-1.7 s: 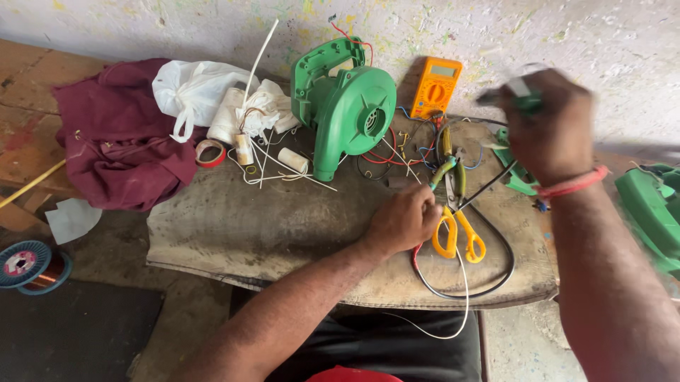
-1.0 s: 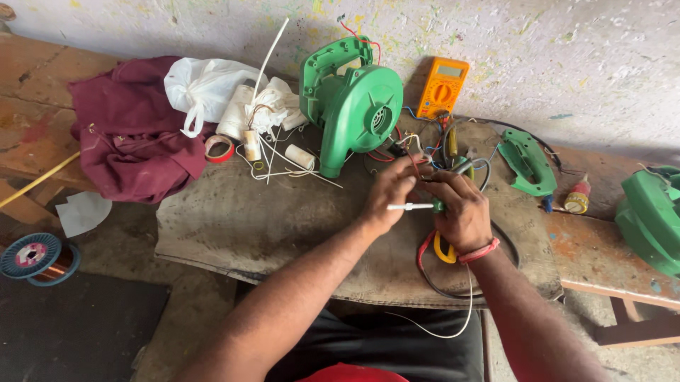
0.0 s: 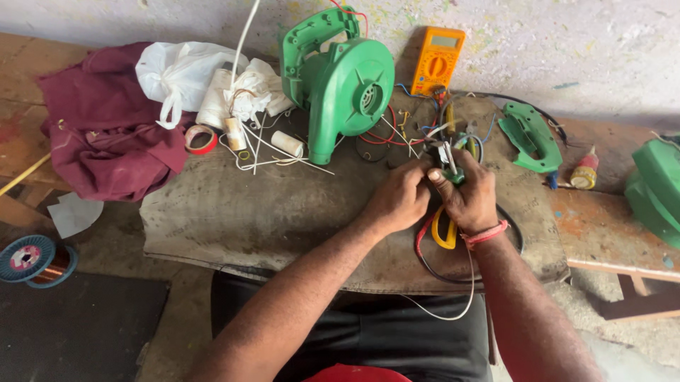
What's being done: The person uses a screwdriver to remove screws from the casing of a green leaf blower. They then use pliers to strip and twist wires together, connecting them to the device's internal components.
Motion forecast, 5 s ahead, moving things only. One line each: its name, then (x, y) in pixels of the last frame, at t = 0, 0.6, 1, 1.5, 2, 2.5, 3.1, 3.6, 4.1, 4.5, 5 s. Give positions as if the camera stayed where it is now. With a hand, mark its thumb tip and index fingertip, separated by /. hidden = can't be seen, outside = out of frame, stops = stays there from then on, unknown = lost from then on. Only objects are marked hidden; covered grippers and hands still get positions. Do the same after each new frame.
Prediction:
green-handled screwdriver: (455, 173) (485, 156) (488, 159) (488, 160) (496, 161) (492, 160) (489, 160) (479, 170) (460, 188) (518, 177) (526, 185)
green blower body with red wires: (342, 85) (342, 85) (350, 85) (350, 89) (360, 74) (385, 86) (403, 96) (410, 98) stops
small black trigger switch: (433, 157) (457, 148) (457, 146) (457, 148) (459, 148) (457, 147) (456, 148) (446, 156) (422, 175) (391, 145) (387, 150)
black power cord with red tape: (518, 240) (454, 283) (454, 284) (456, 287) (452, 285) (448, 283) (449, 282) (451, 285) (458, 296) (458, 298) (468, 304)
left hand: (425, 182)/(435, 163) (387, 139)/(382, 116) (323, 29)/(301, 22) (338, 22)/(305, 22) (306, 17)/(303, 48) (322, 101)/(337, 105) (386, 132)/(379, 120) (385, 163)/(387, 163) (414, 192)/(420, 159) (392, 164)/(390, 133) (384, 166)/(383, 137)
right hand: (430, 171)/(442, 153) (453, 156)/(450, 168) (453, 157)/(450, 168) (454, 158)/(453, 165) (456, 156)/(454, 164) (455, 155)/(453, 163) (452, 158)/(449, 168) (443, 168)/(447, 171) (426, 189)/(423, 179) (467, 164)/(465, 156) (510, 186)/(522, 166)

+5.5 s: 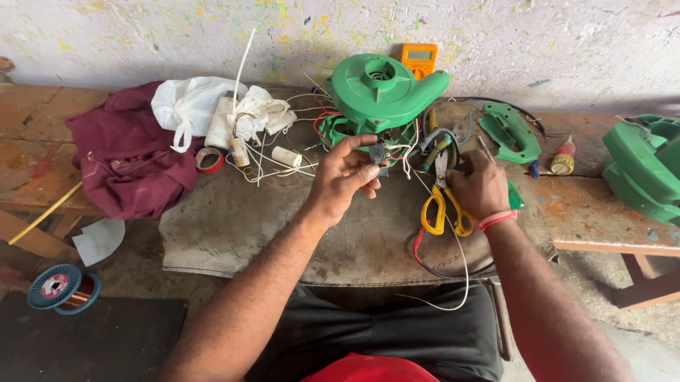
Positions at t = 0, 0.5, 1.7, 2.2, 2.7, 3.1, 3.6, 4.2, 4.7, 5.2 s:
green blower body with red wires: (377, 102) (377, 102) (377, 102) (377, 102) (377, 102) (377, 102) (377, 96) (382, 91) (382, 88) (386, 85)
small black trigger switch: (377, 154) (353, 144) (392, 184) (444, 148) (400, 183) (411, 179) hidden hidden hidden hidden
black power cord with red tape: (452, 276) (490, 216) (344, 286) (351, 259) (326, 249) (322, 237) stops
left hand: (375, 169)/(374, 141) (353, 159)/(352, 133) (379, 193)/(368, 159) (350, 205)/(346, 185) (316, 176)/(313, 162) (331, 111)/(318, 115) (333, 117)/(335, 122) (340, 126)/(339, 123) stops
right hand: (452, 173)/(464, 157) (529, 161)/(517, 162) (384, 200)/(389, 170) (437, 160)/(449, 142) (397, 196)/(399, 171) (403, 188)/(411, 171) (385, 171)/(392, 146) (382, 169)/(390, 152) (380, 164)/(387, 146) (380, 166)/(389, 146)

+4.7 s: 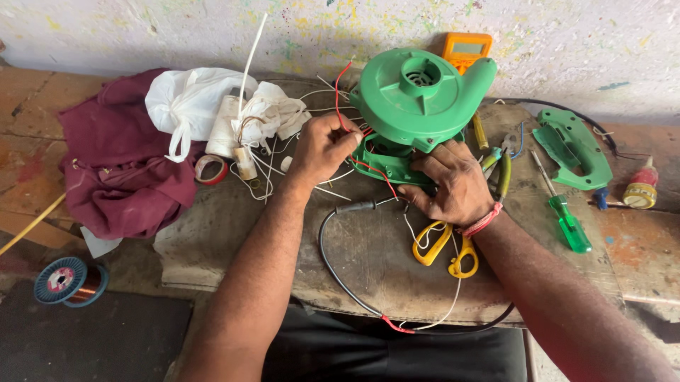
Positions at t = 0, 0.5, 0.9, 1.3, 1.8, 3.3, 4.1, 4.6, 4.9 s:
left hand: (358, 137)/(357, 138) (353, 143)/(358, 140) (364, 151)/(362, 146) (367, 151)/(363, 145) (363, 144)/(368, 143) (366, 173)/(364, 149) stops
right hand: (404, 193)/(415, 171) (405, 195)/(417, 171) (405, 195)/(417, 169) (404, 195)/(417, 171) (405, 194)/(418, 169) (400, 193)/(415, 174) (371, 188)/(373, 157) (370, 188)/(364, 157) (370, 181)/(362, 155)

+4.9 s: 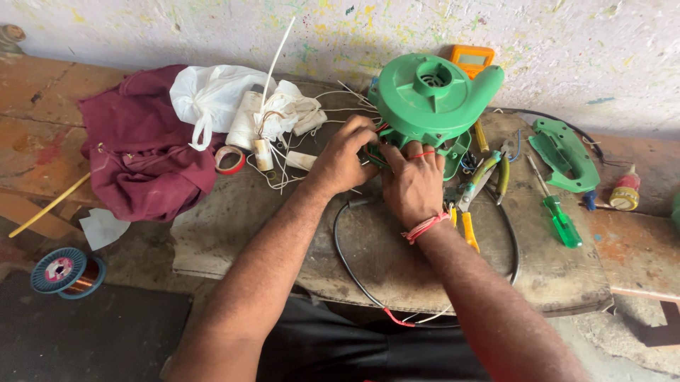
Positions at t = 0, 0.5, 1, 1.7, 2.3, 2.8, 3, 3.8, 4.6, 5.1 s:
left hand: (379, 164)/(375, 141) (378, 164)/(377, 142) (374, 161)/(385, 139) (383, 164)/(394, 153) (384, 164)/(393, 153) (373, 165)/(383, 124) (376, 163)/(382, 122) (375, 160)/(383, 136) (377, 162)/(380, 142) (390, 170)/(380, 141)
right hand: (387, 170)/(382, 146) (388, 173)/(383, 148) (426, 160)/(427, 153) (449, 160)/(449, 154) (437, 165)/(444, 162) (402, 181)/(418, 165) (399, 190)/(404, 169) (427, 176)/(416, 162) (421, 180)/(404, 163) (420, 178)/(404, 158)

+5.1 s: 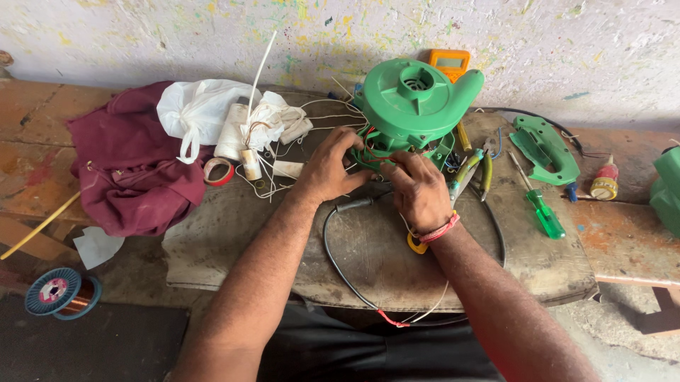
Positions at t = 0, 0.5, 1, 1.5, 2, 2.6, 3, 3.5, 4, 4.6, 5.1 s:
left hand: (372, 174)/(360, 146) (364, 156)/(358, 147) (365, 151)/(357, 148) (360, 150)/(356, 146) (361, 150)/(355, 147) (362, 150)/(355, 147) (363, 151)/(356, 148) (362, 151)/(356, 149) (357, 146)/(356, 145) (355, 146)/(366, 137) (359, 153)/(358, 149)
right hand: (400, 180)/(383, 162) (401, 177)/(392, 144) (394, 181)/(383, 159) (392, 186)/(382, 156) (380, 188)/(377, 155) (393, 184)/(375, 160) (381, 186)/(372, 169) (391, 192)/(377, 171) (397, 188)/(390, 162) (395, 196)/(371, 161) (388, 187)/(377, 160)

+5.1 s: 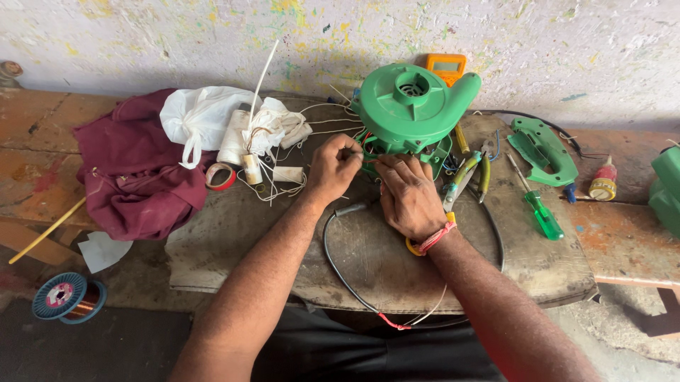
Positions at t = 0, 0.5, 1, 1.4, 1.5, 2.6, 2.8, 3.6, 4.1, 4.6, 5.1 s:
small black trigger switch: hidden hidden hidden hidden hidden hidden hidden (424, 195) (424, 195) (438, 197) (434, 182)
black power cord with red tape: (334, 266) (334, 266) (334, 266) (334, 266) (334, 266) (334, 266) (334, 266) (334, 266) (334, 266) (334, 266) (344, 280)
left hand: (358, 156)/(357, 153) (363, 160)/(359, 153) (362, 160)/(358, 155) (361, 159)/(358, 149) (361, 158)/(358, 149) (356, 160)/(367, 159) (357, 162)/(367, 161) (341, 143)/(342, 126) (339, 174)/(340, 165) (344, 180)/(343, 174) (384, 194)/(376, 178)
right hand: (387, 189)/(375, 163) (395, 189)/(379, 159) (402, 182)/(387, 168) (399, 177)/(390, 170) (400, 173)/(396, 165) (389, 178)/(390, 169) (395, 174)/(398, 166) (444, 151)/(446, 150) (428, 191)/(439, 184) (425, 205)/(438, 184) (429, 194)/(450, 172)

